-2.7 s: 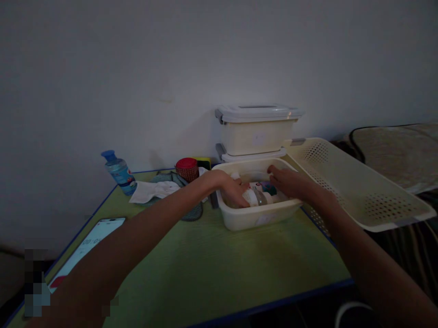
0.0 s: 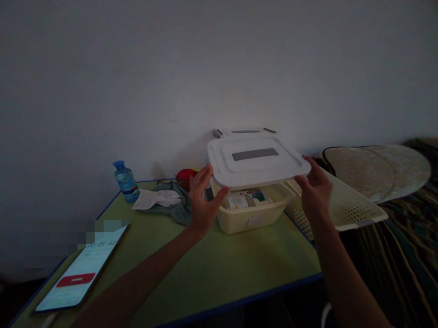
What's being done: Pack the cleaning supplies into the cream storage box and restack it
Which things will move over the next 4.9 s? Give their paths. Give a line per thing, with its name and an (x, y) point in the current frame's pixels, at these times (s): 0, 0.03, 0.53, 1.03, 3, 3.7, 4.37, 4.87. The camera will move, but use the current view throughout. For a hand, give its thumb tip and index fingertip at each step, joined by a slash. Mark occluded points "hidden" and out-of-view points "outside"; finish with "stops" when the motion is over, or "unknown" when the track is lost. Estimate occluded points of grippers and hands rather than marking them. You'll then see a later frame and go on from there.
white box lid with grey handle: (257, 159) (257, 161) (253, 183) (252, 186) (252, 189) stops
left hand: (227, 185)/(214, 165) (227, 188)/(214, 168) (225, 207)/(214, 188) (226, 213)/(215, 193) unknown
right hand: (292, 172)/(303, 156) (292, 175)/(302, 159) (285, 195)/(295, 181) (285, 198)/(292, 186) (275, 184)/(277, 173) (274, 184)/(274, 174) stops

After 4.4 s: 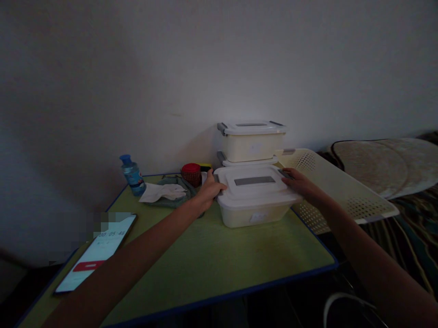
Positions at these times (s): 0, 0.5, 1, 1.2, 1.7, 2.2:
left hand: (226, 187)/(215, 167) (226, 186)/(214, 168) (230, 195)/(219, 181) (239, 223)/(227, 193) (237, 225)/(226, 196) (236, 226)/(223, 196)
right hand: (281, 178)/(279, 171) (280, 178)/(279, 170) (287, 179)/(281, 169) (297, 180)/(280, 174) (294, 190)/(280, 187) (292, 191)/(274, 185)

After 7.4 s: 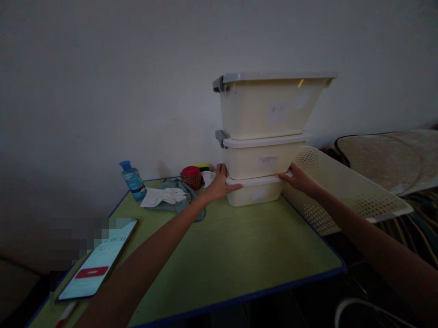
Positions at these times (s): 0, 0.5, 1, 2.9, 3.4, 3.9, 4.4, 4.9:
white box lid with grey handle: (256, 180) (253, 171) (251, 168) (251, 163) stops
cream storage box with cleaning supplies: (256, 191) (253, 182) (251, 178) (250, 173) (250, 173) (250, 173) (250, 173) hidden
cream lidded box with grey latches: (271, 105) (266, 104) (262, 102) (258, 106) (258, 106) (264, 88) (263, 115) (250, 179)
cream lidded box with grey latches: (261, 157) (258, 150) (256, 147) stops
left hand: (243, 186)/(232, 164) (241, 176)/(232, 158) (239, 171)/(230, 157) (229, 143)/(210, 127) unknown
right hand: (276, 174)/(277, 163) (271, 166)/(272, 157) (268, 160)/(268, 155) (286, 128)/(289, 129) (274, 122)/(275, 123) (278, 111)/(287, 105) (276, 151)/(292, 135) (263, 209)/(271, 195)

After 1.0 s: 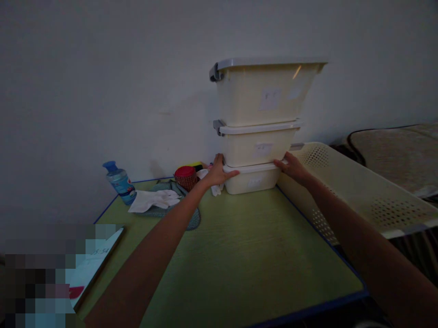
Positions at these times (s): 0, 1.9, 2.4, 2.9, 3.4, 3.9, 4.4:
cream lidded box with grey latches: (265, 92) (259, 97) (260, 97) (267, 74) (266, 104) (250, 181) (243, 212)
left hand: (238, 172)/(228, 156) (226, 140)/(206, 122) unknown
right hand: (272, 159)/(272, 154) (293, 121)/(296, 123) (279, 114)/(280, 116) (285, 100)/(295, 93) (282, 149)/(302, 129) (266, 219)/(275, 201) unknown

